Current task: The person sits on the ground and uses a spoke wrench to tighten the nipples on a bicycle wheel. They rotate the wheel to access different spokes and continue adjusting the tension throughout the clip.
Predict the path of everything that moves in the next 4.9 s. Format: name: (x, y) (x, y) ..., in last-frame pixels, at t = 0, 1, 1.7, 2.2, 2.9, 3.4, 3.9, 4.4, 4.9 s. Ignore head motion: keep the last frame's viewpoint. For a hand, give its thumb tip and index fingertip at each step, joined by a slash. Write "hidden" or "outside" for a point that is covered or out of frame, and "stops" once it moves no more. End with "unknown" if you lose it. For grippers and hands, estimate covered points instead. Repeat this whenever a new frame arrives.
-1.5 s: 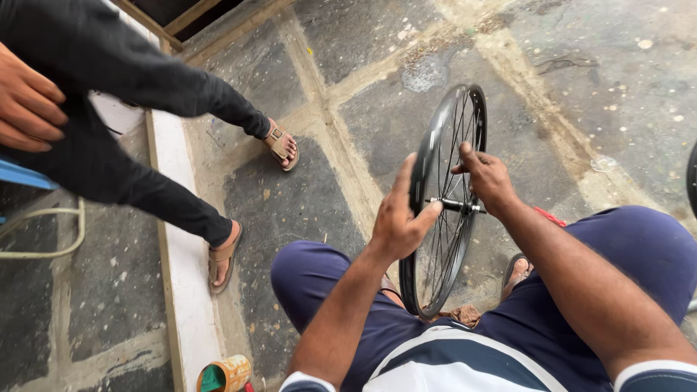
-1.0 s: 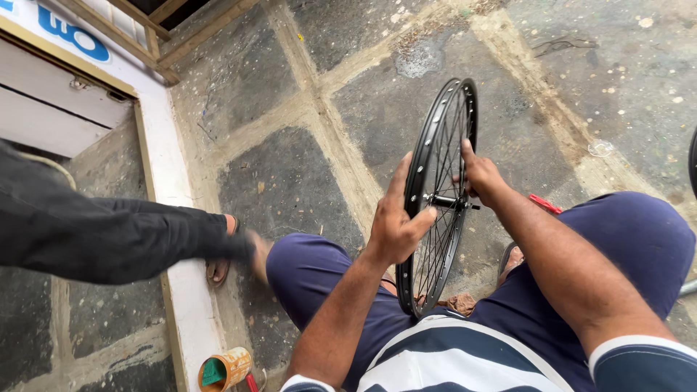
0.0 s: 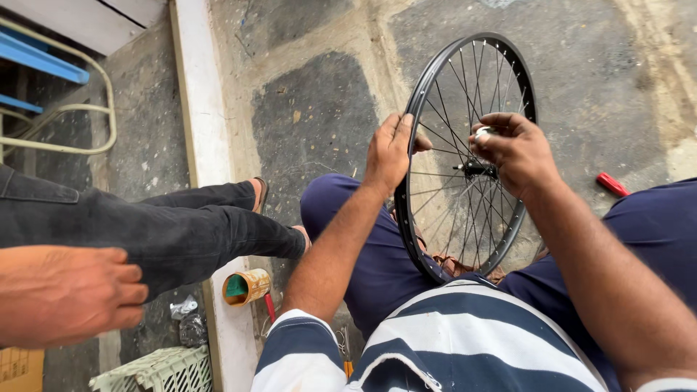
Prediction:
black spoked bicycle wheel: (468, 163) (498, 150) stops
round silver spoke wrench: (482, 135) (429, 170) (437, 168) (422, 173) (427, 178) (427, 183) (426, 177) (428, 183) (426, 175)
left hand: (407, 118)/(417, 133) (439, 101)/(429, 112) stops
right hand: (484, 136)/(487, 124) (426, 187)/(433, 173) (431, 186)/(441, 170) (423, 172)/(419, 168) (426, 188)/(435, 170) (423, 194)/(422, 167) (429, 190)/(431, 180) (422, 192)/(424, 168) (426, 195)/(421, 167)

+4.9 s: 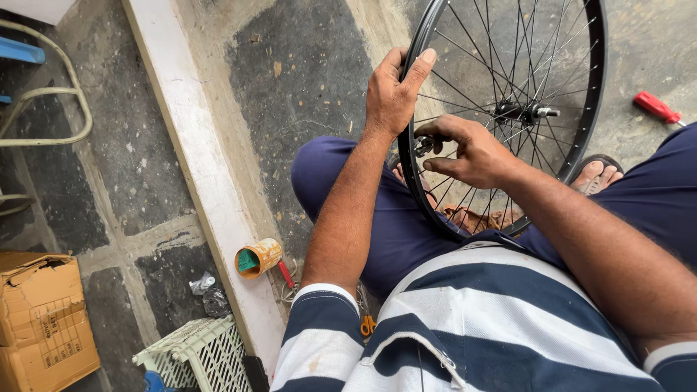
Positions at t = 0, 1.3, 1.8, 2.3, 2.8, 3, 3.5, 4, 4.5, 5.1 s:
left hand: (431, 56)/(422, 69) (416, 63)/(407, 91) (416, 62)/(404, 94) (417, 61)/(405, 92) (416, 60)/(405, 92) (418, 60)/(406, 92) (418, 59)/(405, 92) (422, 58)/(411, 90) (419, 50)/(407, 43) (418, 71)/(408, 98)
right hand: (426, 168)/(416, 136) (417, 154)/(415, 143) (409, 156)/(413, 132) (415, 163)/(411, 128) (419, 152)/(420, 145) (416, 161)/(411, 128) (421, 149)/(418, 141) (419, 154)/(428, 136) (423, 158)/(424, 147) (426, 145)/(425, 132)

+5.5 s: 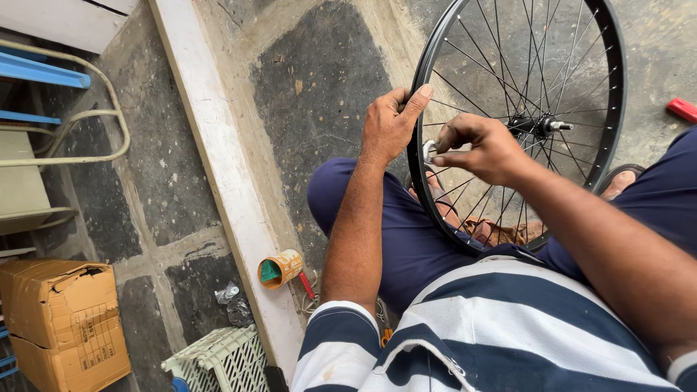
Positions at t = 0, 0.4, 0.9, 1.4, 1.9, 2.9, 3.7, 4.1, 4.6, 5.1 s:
right hand: (432, 162)/(437, 152) (434, 162)/(440, 142) (434, 165)/(429, 147) (428, 165)/(434, 141) (429, 164)/(426, 135) (431, 138)/(424, 132) (432, 154)/(434, 142) (433, 151)/(431, 141) (425, 155)/(433, 136) (427, 157)/(429, 142)

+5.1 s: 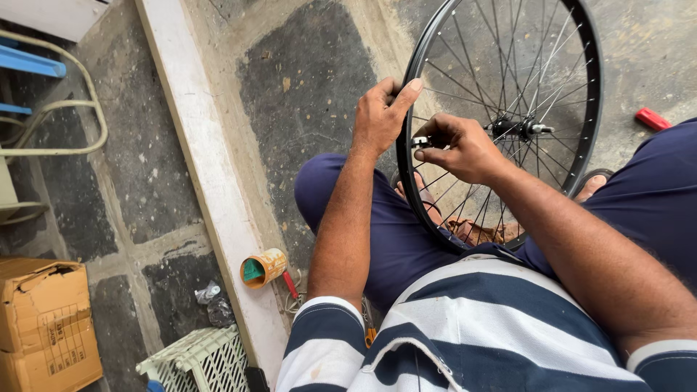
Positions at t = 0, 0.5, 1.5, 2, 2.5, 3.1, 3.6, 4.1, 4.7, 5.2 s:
round silver spoke wrench: (419, 143) (421, 142) (421, 144) (425, 178) (438, 138) (421, 140) (421, 146) (420, 149) (420, 145) (422, 151)
left hand: (418, 86)/(407, 105) (416, 83)/(407, 103) (420, 82)/(407, 105) (416, 100)/(408, 69) (416, 97)/(407, 114) stops
right hand: (417, 154)/(420, 140) (429, 146)/(427, 138) (419, 158)/(416, 137) (423, 172)/(424, 170) (434, 151)/(441, 139) (423, 166)/(417, 138) (423, 154)/(430, 143) (418, 166)/(415, 132) (419, 161)/(415, 137) (421, 143)/(420, 135)

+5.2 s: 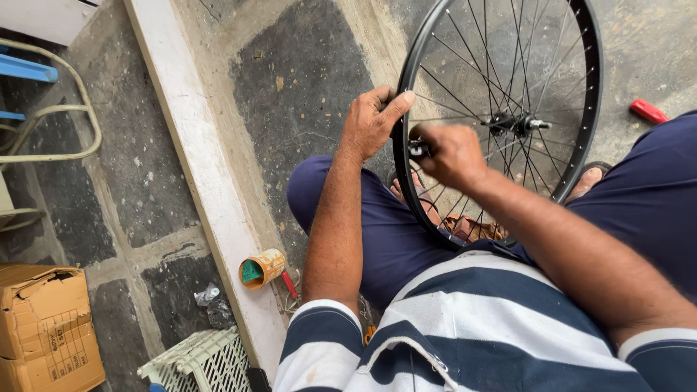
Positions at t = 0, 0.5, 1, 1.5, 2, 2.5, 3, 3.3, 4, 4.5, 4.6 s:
round silver spoke wrench: (417, 150) (418, 147) (440, 134) (425, 136) (416, 144) stops
left hand: (409, 96)/(400, 115) (411, 94)/(400, 114) (406, 94)/(394, 86) (409, 108)/(396, 104) (414, 97)/(399, 117) (411, 95)/(398, 117) (411, 95)/(398, 117) (411, 95)/(397, 117) (413, 93)/(399, 114) stops
right hand: (416, 143)/(414, 135) (416, 158)/(419, 141) (436, 150)/(445, 141) (423, 148)/(426, 134) (411, 152)/(417, 133) (410, 162)/(407, 130) (414, 150)/(414, 140) (418, 149)/(414, 137) (405, 159)/(402, 130) (415, 152)/(424, 136) (409, 154)/(411, 131)

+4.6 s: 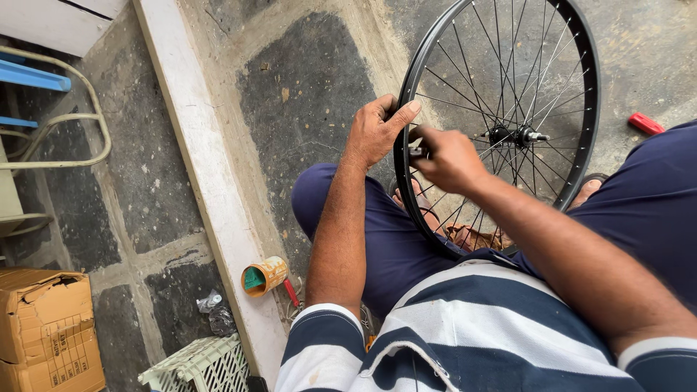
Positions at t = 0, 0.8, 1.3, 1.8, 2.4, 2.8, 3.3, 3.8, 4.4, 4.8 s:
left hand: (415, 105)/(404, 123) (404, 119)/(394, 114) (409, 101)/(400, 124) (412, 102)/(402, 115) stops
right hand: (411, 162)/(412, 139) (428, 168)/(429, 152) (418, 148)/(411, 139) (417, 156)/(422, 140) (417, 168)/(422, 145) (412, 167)/(408, 145) (416, 162)/(422, 140) (415, 152)/(415, 139) (413, 158)/(405, 139) (412, 158)/(420, 145)

